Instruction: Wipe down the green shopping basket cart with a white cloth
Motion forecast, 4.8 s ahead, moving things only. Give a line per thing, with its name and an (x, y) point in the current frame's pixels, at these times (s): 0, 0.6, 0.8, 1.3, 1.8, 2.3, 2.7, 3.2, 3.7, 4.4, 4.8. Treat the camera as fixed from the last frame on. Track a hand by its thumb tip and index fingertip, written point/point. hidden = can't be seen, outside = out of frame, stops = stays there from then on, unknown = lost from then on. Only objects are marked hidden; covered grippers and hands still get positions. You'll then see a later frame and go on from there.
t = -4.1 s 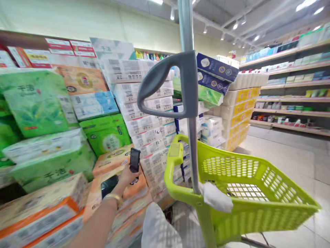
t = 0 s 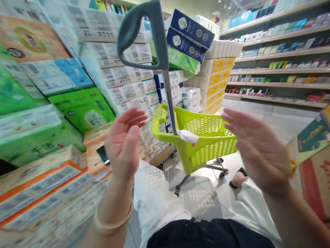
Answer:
green shopping basket cart: (199, 140) (202, 136) (202, 137) (205, 139) (207, 142) stops
white cloth: (189, 136) (180, 135) (192, 138) (185, 140) (181, 142) (182, 144) (180, 145) (178, 142) (183, 145) (187, 145) (180, 146)
left hand: (141, 126)/(138, 109) (176, 123)/(177, 119) (178, 126)/(178, 121) (177, 129)/(178, 127) (173, 130)/(174, 124) (172, 130)/(173, 125) stops

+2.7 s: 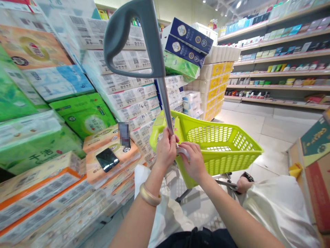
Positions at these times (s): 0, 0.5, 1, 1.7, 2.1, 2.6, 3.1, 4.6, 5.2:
white cloth: (182, 151) (180, 148) (185, 151) (189, 150) (181, 152) (181, 150) (182, 149) (193, 149) (202, 151)
left hand: (174, 136)/(173, 128) (174, 136)/(174, 130) (174, 136)/(174, 129) (174, 137)/(173, 130) (173, 137)/(172, 129) (173, 137)/(173, 129) (173, 137)/(173, 130) (189, 157)/(191, 143) (188, 158)/(188, 148)
right hand: (184, 153)/(179, 147) (181, 151)/(176, 144) (191, 155)/(183, 150) (189, 157)/(186, 146) (184, 159)/(181, 146) (187, 158)/(184, 142) (188, 155)/(181, 144) (196, 154)/(191, 146) (204, 155)/(199, 148)

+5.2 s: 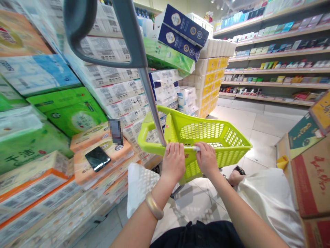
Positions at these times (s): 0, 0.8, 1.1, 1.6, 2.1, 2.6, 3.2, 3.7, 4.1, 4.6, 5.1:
white cloth: (196, 148) (188, 148) (197, 148) (196, 148) (192, 149) (188, 148) (194, 146) (189, 145) (201, 146) stops
left hand: (182, 155)/(182, 145) (183, 154)/(182, 144) (182, 155)/(181, 144) (182, 155)/(182, 144) (182, 155)/(181, 144) (181, 155)/(182, 144) (181, 154)/(183, 142) (180, 152)/(182, 142) (180, 152)/(181, 142) (176, 153)/(180, 142) (174, 152)/(179, 142)
right hand: (198, 151)/(193, 145) (192, 151)/(186, 145) (198, 151)/(193, 146) (197, 151)/(192, 146) (196, 152)/(190, 146) (193, 151)/(187, 146) (198, 149)/(192, 144) (192, 148)/(186, 143) (203, 148)/(197, 144) stops

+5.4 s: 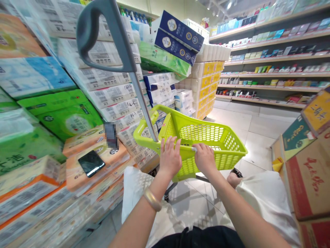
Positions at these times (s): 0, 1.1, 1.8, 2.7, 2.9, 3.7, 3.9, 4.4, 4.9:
white cloth: (194, 149) (197, 151) (185, 150) (197, 154) (195, 154) (185, 152) (198, 155) (192, 154) (199, 156)
left hand: (178, 154)/(180, 140) (180, 158)/(182, 148) (179, 159)/(182, 149) (174, 159)/(177, 149) (175, 159)/(177, 149) (175, 159)/(178, 149) (174, 159)/(178, 148) (175, 160)/(179, 149) (178, 161)/(181, 150)
right hand: (197, 152)/(193, 147) (199, 154)/(195, 149) (190, 153)/(185, 148) (199, 157)/(195, 151) (197, 157)/(193, 151) (189, 156)/(185, 150) (200, 157)/(195, 152) (195, 157)/(191, 151) (203, 160)/(199, 154)

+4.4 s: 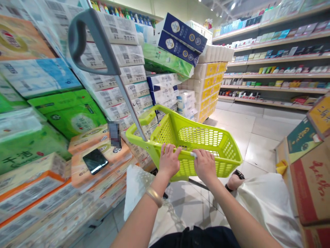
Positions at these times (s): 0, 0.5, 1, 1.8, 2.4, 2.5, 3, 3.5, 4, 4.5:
green shopping basket cart: (190, 145) (191, 146) (191, 146) (194, 147) (197, 146) (197, 146) (195, 147) (194, 147) stops
white cloth: (193, 154) (201, 157) (207, 159) (204, 160) (202, 164) (200, 165) (194, 167) (200, 173) (195, 174) (196, 174)
left hand: (176, 160)/(181, 149) (179, 161)/(182, 150) (178, 159)/(182, 150) (182, 159)/(188, 148) (191, 162)/(194, 152) (191, 159)/(193, 153) (186, 155)/(186, 155) (193, 160)/(194, 162) (189, 160)/(190, 164) (190, 160)/(190, 165)
right hand: (197, 158)/(193, 152) (205, 160)/(201, 154) (209, 162)/(205, 156) (209, 164)/(204, 156) (208, 170)/(202, 159) (205, 171)/(198, 160) (198, 173)/(193, 162) (202, 179)/(197, 168) (198, 180)/(193, 169) (200, 180)/(194, 169)

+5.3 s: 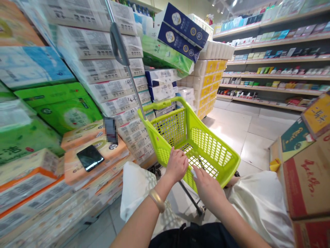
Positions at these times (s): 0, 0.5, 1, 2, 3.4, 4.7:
green shopping basket cart: (190, 145) (190, 145) (191, 145) (192, 147) (195, 149) (198, 143)
white cloth: (194, 173) (192, 170) (191, 168) (205, 181) (195, 188) (192, 177)
left hand: (188, 158)/(188, 163) (188, 159)/(188, 164) (188, 159)/(188, 164) (190, 158)/(191, 163) (186, 173)/(188, 178) (185, 170)/(188, 166)
right hand: (197, 178)/(192, 167) (195, 175)/(191, 165) (193, 173)/(189, 164) (210, 187)/(203, 176) (198, 192)/(191, 186) (198, 181)/(192, 173)

